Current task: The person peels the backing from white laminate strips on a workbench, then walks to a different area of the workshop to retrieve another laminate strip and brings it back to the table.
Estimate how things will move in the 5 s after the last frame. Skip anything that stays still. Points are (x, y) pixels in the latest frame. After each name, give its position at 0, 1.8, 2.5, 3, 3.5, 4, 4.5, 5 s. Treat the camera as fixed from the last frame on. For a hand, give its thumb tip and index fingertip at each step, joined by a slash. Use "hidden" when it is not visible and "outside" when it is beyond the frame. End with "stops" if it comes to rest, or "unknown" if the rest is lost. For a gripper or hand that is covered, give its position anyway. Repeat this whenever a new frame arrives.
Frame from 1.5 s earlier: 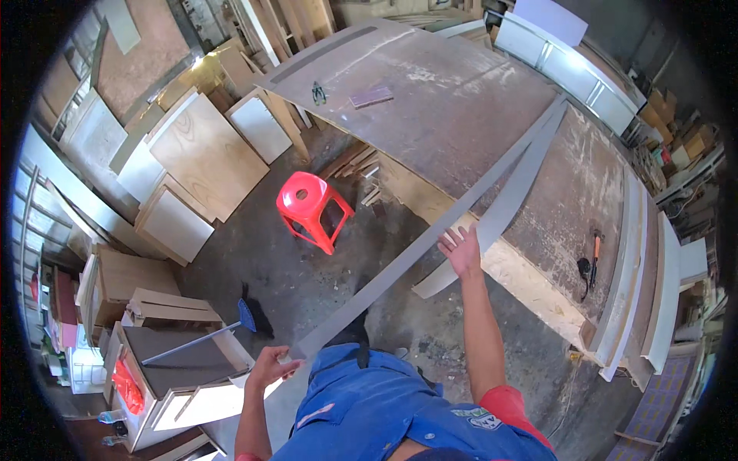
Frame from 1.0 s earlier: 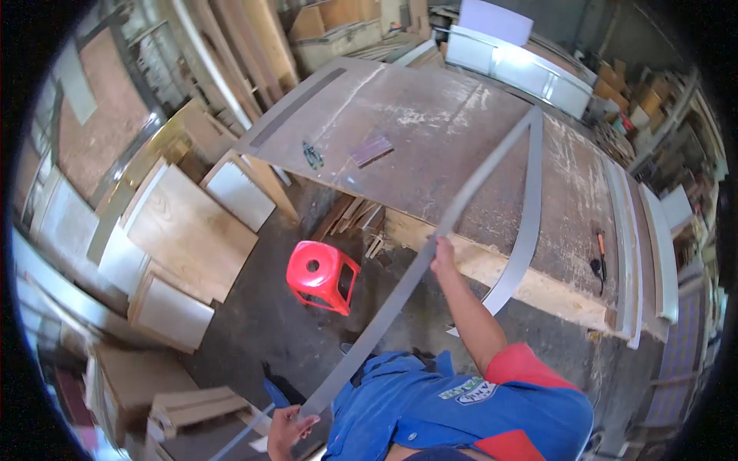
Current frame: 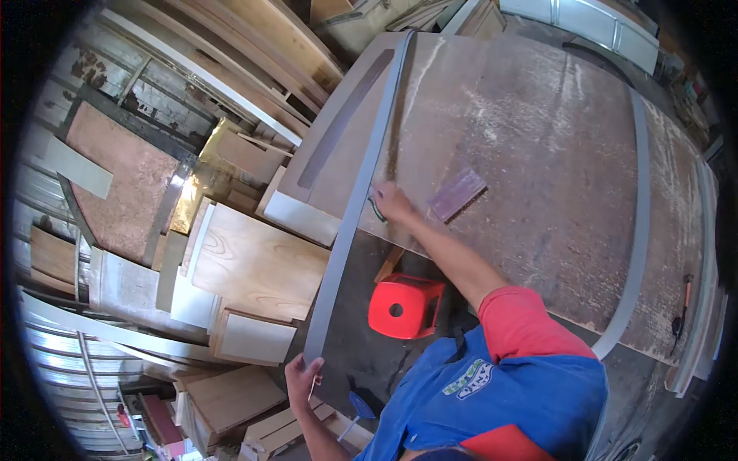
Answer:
narrow grey laminate strip: (361, 190) (366, 192) (385, 139) (385, 139) (385, 139) (385, 139) (385, 139) hidden
green-handled pliers: (377, 205) (434, 185) (434, 185) (434, 185) (434, 185) (434, 185) (434, 185) hidden
left hand: (320, 365)/(318, 369) (337, 286)/(334, 282) (369, 339)/(370, 339) (367, 301)/(375, 297) (339, 292)/(340, 292) (373, 328)/(381, 324) (423, 315)/(420, 312) (492, 379)/(496, 377)
right hand: (374, 196)/(372, 190) (449, 368)/(454, 366) (423, 410)/(425, 408) (376, 396)/(377, 397) (352, 398)/(355, 397) (357, 404)/(359, 403) (383, 417)/(383, 415) (385, 416)/(385, 412)

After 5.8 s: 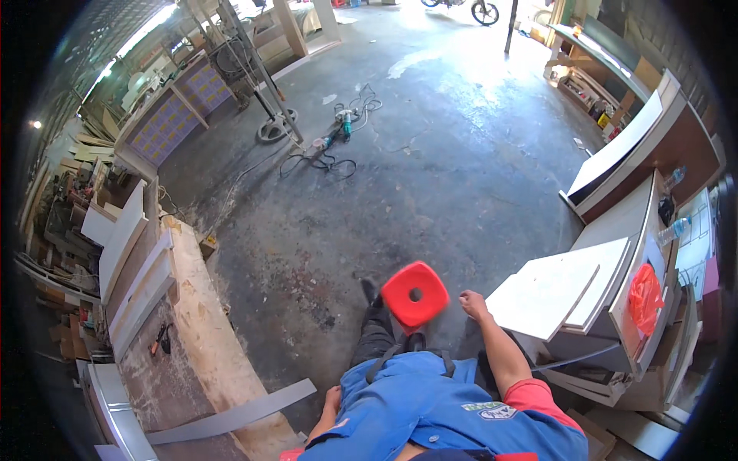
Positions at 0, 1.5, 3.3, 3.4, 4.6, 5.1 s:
left hand: (343, 386)/(343, 386) (301, 289)/(304, 289) (212, 215)/(215, 216) (209, 211)/(211, 212) (174, 169)/(177, 175) (165, 192)/(168, 194)
right hand: (460, 298)/(461, 296) (428, 242)/(436, 251) (267, 160)/(269, 160) (264, 161)/(266, 162) (210, 137)/(212, 138) (184, 150)/(187, 150)

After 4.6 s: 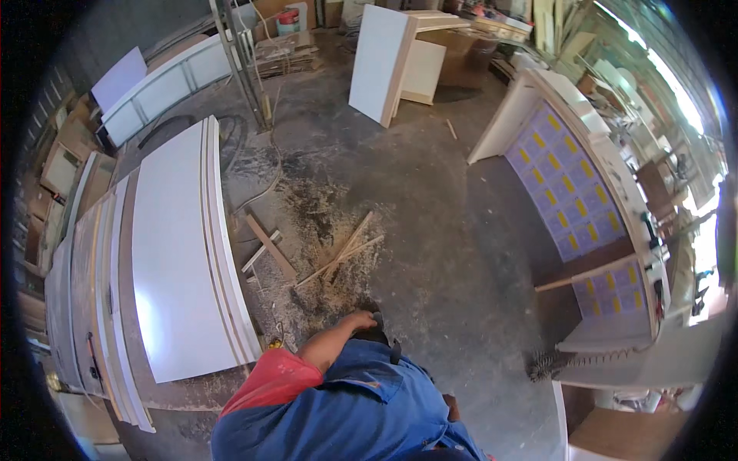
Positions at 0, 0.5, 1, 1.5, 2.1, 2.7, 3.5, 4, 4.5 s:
left hand: (377, 328)/(370, 322) (348, 277)/(345, 279) (363, 249)/(363, 253) (317, 161)/(315, 166) (287, 164)/(288, 172) (223, 154)/(224, 161) (188, 137)/(190, 142) (181, 125)/(177, 135) (173, 138)/(172, 143)
right hand: (435, 398)/(436, 396) (461, 300)/(460, 302) (486, 154)/(486, 154) (403, 145)/(404, 149) (326, 92)/(326, 94) (250, 108)/(254, 110) (186, 125)/(188, 127) (187, 137)/(189, 138) (189, 149)/(189, 150)

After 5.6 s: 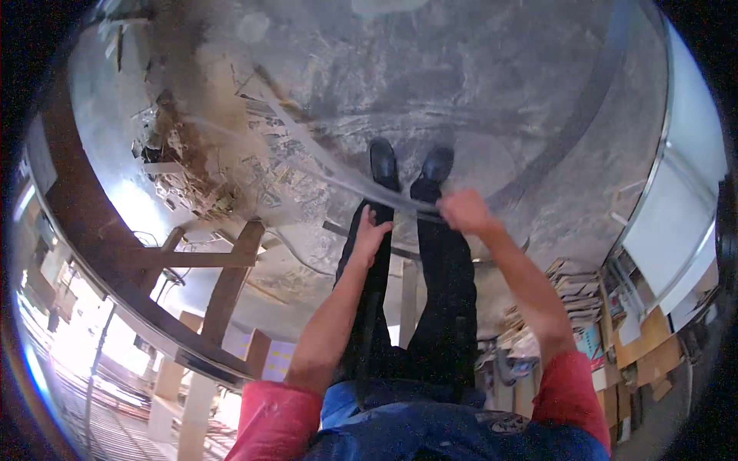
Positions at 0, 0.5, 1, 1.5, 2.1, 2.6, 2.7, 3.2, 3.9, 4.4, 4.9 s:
wide grey laminate strip: (484, 205) (390, 168) (395, 303) (302, 181) hidden hidden hidden hidden hidden hidden hidden
narrow grey laminate strip with dark patterned face: (415, 212) (432, 137) (504, 218) (410, 143) hidden hidden hidden hidden hidden hidden hidden
left hand: (384, 217)/(381, 209) (428, 282)/(440, 257) (416, 399)/(400, 360) unknown
right hand: (447, 211)/(447, 209) (447, 278)/(455, 256) (424, 349)/(446, 317) (352, 340)/(375, 284) unknown

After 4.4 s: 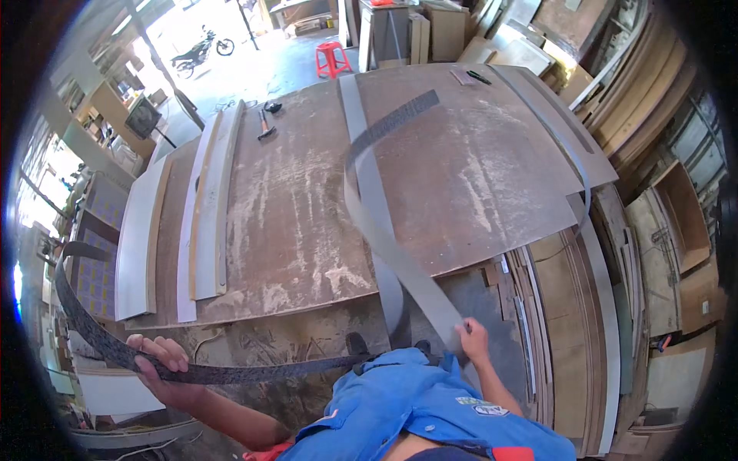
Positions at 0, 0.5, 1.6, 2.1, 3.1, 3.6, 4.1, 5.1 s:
wide grey laminate strip: (386, 248) (428, 220) (422, 178) (405, 203) stops
narrow grey laminate strip with dark patterned face: (156, 366) (160, 395) (159, 387) (161, 406) (153, 405) (187, 337) (375, 340) (572, 149)
left hand: (134, 358)/(137, 334) (131, 386)/(128, 362) (134, 378)/(135, 357) (132, 395)/(131, 374) (138, 406)/(131, 379) (107, 319)/(98, 270) (166, 282)/(165, 227) (544, 156)/(531, 148)
right hand: (457, 325)/(464, 323) (474, 329)/(477, 331) (429, 175)/(440, 164) (452, 294)/(462, 288) (372, 209)/(374, 196) (329, 357)/(325, 348) (456, 378)/(471, 356) (550, 382)/(549, 388)

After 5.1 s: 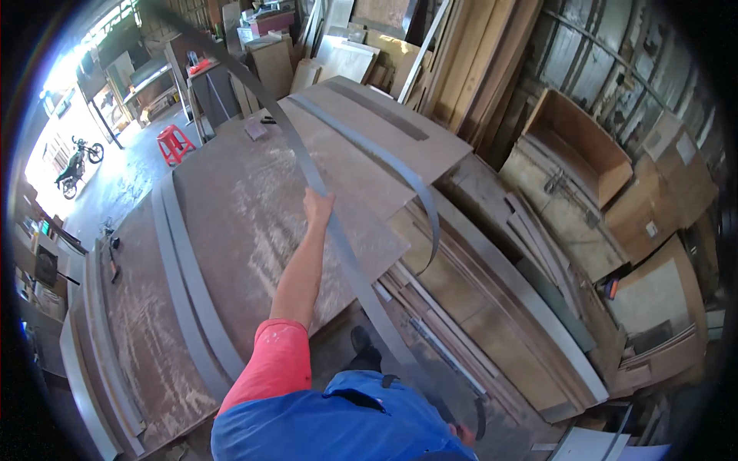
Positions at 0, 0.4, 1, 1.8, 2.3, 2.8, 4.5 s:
narrow grey laminate strip with dark patterned face: (319, 194) (347, 175) (409, 163) (372, 170) (372, 170) hidden hidden
left hand: (330, 194)/(313, 193) (365, 187)/(352, 188) (329, 309)/(326, 302) (396, 422)/(385, 419) outside outside outside
right hand: (450, 426)/(454, 429) (468, 391)/(472, 397) (477, 215)/(480, 213) (374, 370)/(366, 367) (359, 389)/(363, 384) (305, 438)/(309, 433) unknown

